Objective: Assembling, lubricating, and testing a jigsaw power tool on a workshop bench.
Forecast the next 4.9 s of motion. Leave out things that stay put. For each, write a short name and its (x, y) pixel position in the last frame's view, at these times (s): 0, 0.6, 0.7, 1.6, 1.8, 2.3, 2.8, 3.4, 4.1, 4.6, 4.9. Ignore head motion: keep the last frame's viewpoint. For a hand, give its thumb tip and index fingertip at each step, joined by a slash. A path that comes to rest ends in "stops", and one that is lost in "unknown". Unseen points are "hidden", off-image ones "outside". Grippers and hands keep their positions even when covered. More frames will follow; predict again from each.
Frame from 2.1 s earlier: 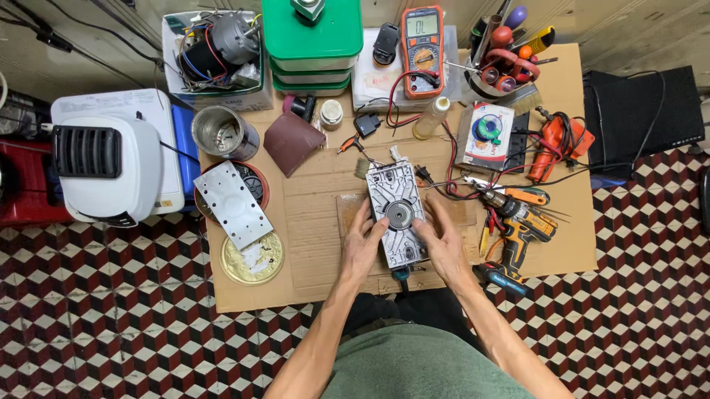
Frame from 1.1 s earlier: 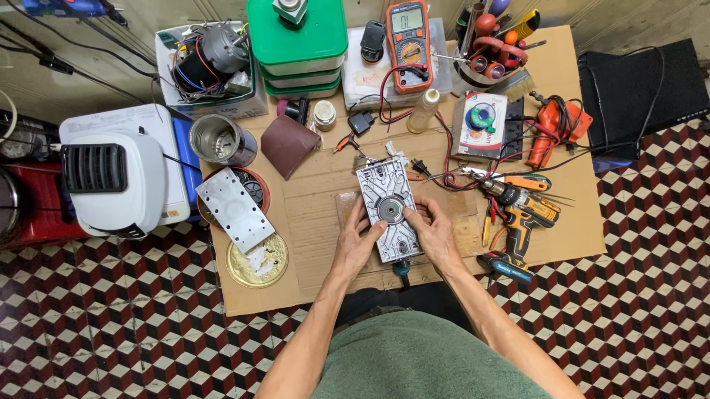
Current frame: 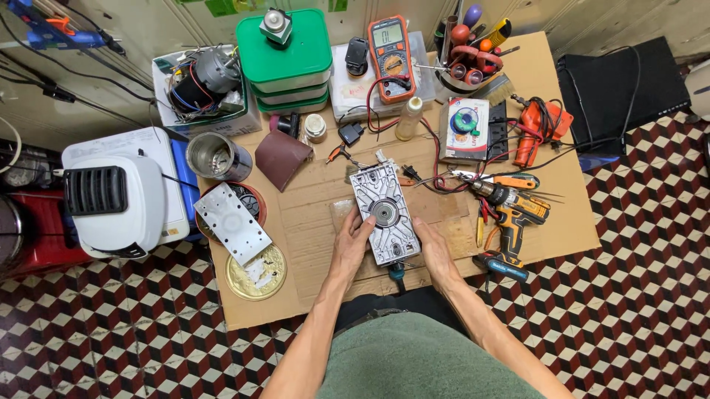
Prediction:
teal power tool with ribbed metal base: (385, 214) (385, 213) (384, 213) (385, 213) (386, 212) (376, 223) (368, 230) (380, 223) stops
larger white plastic scrap: (255, 269) (255, 269) (255, 269) (255, 269) (255, 269) (255, 269) (255, 269) (246, 275) (240, 275) (234, 271) (234, 271)
left hand: (372, 219)/(359, 204) (371, 226)/(364, 212) (371, 228)/(363, 213) (374, 233)/(365, 214) (375, 232)/(374, 220) (367, 244)/(368, 232) (349, 256)/(347, 245) (245, 280)/(231, 275) (231, 283)/(229, 283) (234, 289)/(228, 285) (257, 290)/(250, 287)
right hand: (419, 221)/(406, 220) (418, 225)/(406, 224) (418, 226)/(407, 224) (418, 226)/(404, 225) (418, 227)/(405, 222) (409, 236)/(397, 229) (396, 235)/(388, 228) (402, 233)/(403, 230) stops

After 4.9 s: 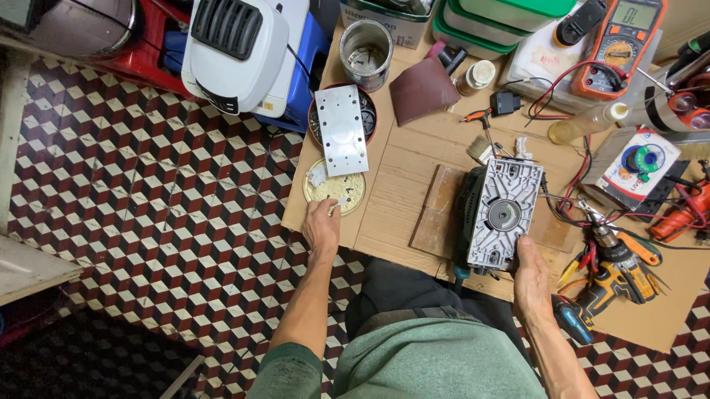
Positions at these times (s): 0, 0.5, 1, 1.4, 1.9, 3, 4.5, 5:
teal power tool with ribbed metal base: (503, 215) (504, 214) (503, 213) (504, 213) (505, 223) (506, 219) (527, 225) (522, 223)
clear oil bottle with white cap: (587, 123) (587, 123) (587, 123) (587, 123) (587, 123) (587, 123) (557, 290) (554, 295)
left hand: (339, 208)/(334, 202) (322, 207)/(317, 207) (355, 216)/(349, 209) (351, 205)/(347, 199) (483, 226)/(487, 222) (527, 207)/(532, 200) (539, 215)/(538, 194) (536, 217)/(537, 195)
right hand: (526, 239)/(516, 235) (528, 239)/(517, 235) (527, 239)/(518, 234) (529, 239)/(515, 238) (531, 247)/(540, 232) (527, 244)/(530, 228) (564, 302)/(584, 280) (557, 309)/(578, 285)

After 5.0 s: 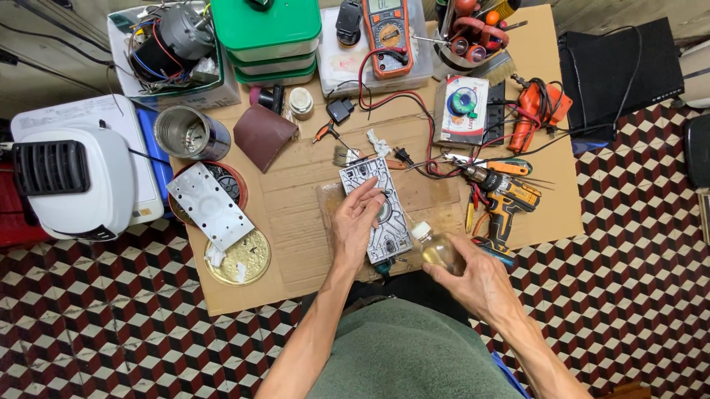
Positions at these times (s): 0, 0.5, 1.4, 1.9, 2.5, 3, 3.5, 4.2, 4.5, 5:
clear oil bottle with white cap: (439, 250) (439, 254) (422, 233) (416, 226) (412, 226) (414, 227) (412, 227) (436, 230) stops
left hand: (381, 200)/(376, 181) (375, 197)/(368, 175) (370, 197)/(364, 175) stops
right hand: (427, 270)/(440, 237) (432, 273)/(445, 255) (427, 252)/(439, 226) (430, 239)/(433, 216) (431, 231)/(430, 217) (435, 235)/(434, 212) (418, 246)/(427, 213) (426, 252)/(442, 218) stops

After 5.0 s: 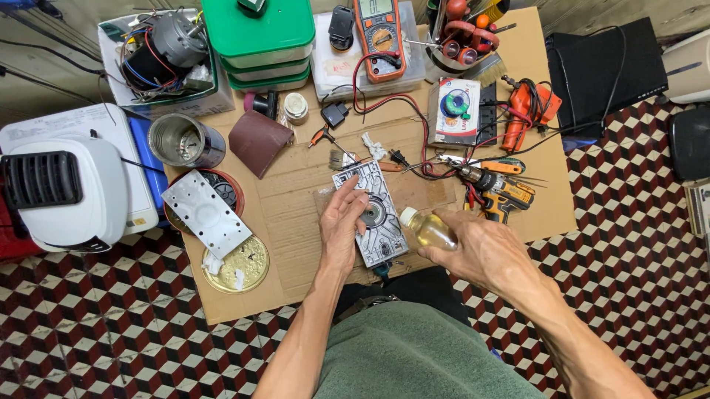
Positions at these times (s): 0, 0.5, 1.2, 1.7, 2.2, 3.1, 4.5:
clear oil bottle with white cap: (430, 231) (431, 232) (458, 193) (401, 115) (285, 79) (308, 103) (308, 103)
left hand: (366, 199)/(359, 178) (366, 198)/(359, 177) (363, 197)/(358, 178) (358, 194)/(353, 176) (355, 196)/(351, 177) (359, 199)/(356, 181) (365, 216)/(365, 190)
right hand: (427, 251)/(440, 221) (428, 251)/(439, 218) (444, 211)/(461, 193) (388, 119)/(406, 96) (277, 87)/(284, 51) (398, 149)/(398, 136) (364, 254)/(391, 204)

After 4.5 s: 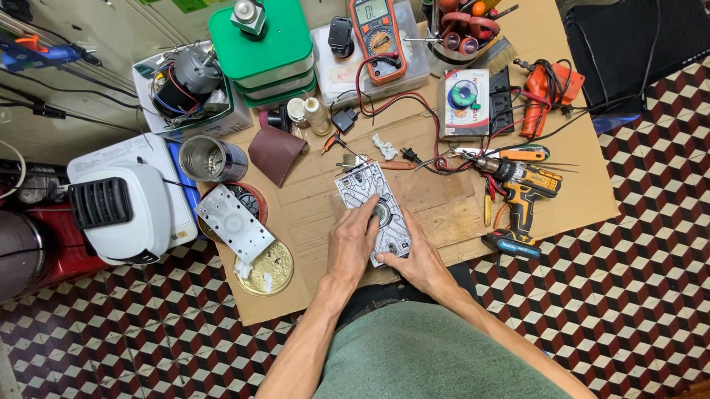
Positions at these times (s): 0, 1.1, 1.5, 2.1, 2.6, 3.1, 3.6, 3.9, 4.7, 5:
yellow and black cordless drill: (525, 193) (525, 193) (525, 193) (525, 193) (525, 193) (525, 193) (530, 188) (534, 191) (614, 244) (544, 249)
left hand: (376, 221)/(375, 196) (380, 226)/(373, 209) (378, 221)/(372, 213) (381, 221)/(377, 209) (377, 222)/(371, 208) (379, 225)/(351, 200) (373, 224)/(353, 206) stops
right hand: (379, 258)/(405, 207) (379, 259)/(405, 207) (379, 260)/(405, 207) (382, 256)/(412, 206) (380, 258)/(408, 208) (391, 254)/(418, 207) (519, 215)/(538, 209) (519, 221)/(534, 219) (606, 279)/(586, 236) (518, 274)/(521, 249)

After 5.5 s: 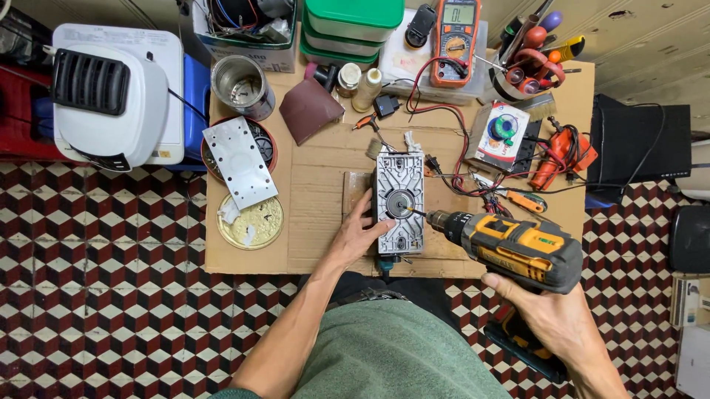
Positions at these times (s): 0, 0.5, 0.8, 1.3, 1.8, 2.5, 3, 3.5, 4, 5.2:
yellow and black cordless drill: (517, 255) (510, 248) (508, 247) (479, 224) (469, 217) (468, 218) (464, 219) (466, 218) stops
right hand: (489, 281)/(497, 252) (484, 274)/(492, 248) (481, 274)/(488, 246) (474, 261)/(474, 234) (467, 248)/(449, 213) (489, 238)/(465, 211) (483, 239)/(457, 198) (487, 239)/(454, 187) (486, 239)/(458, 194) (464, 248)/(468, 217)

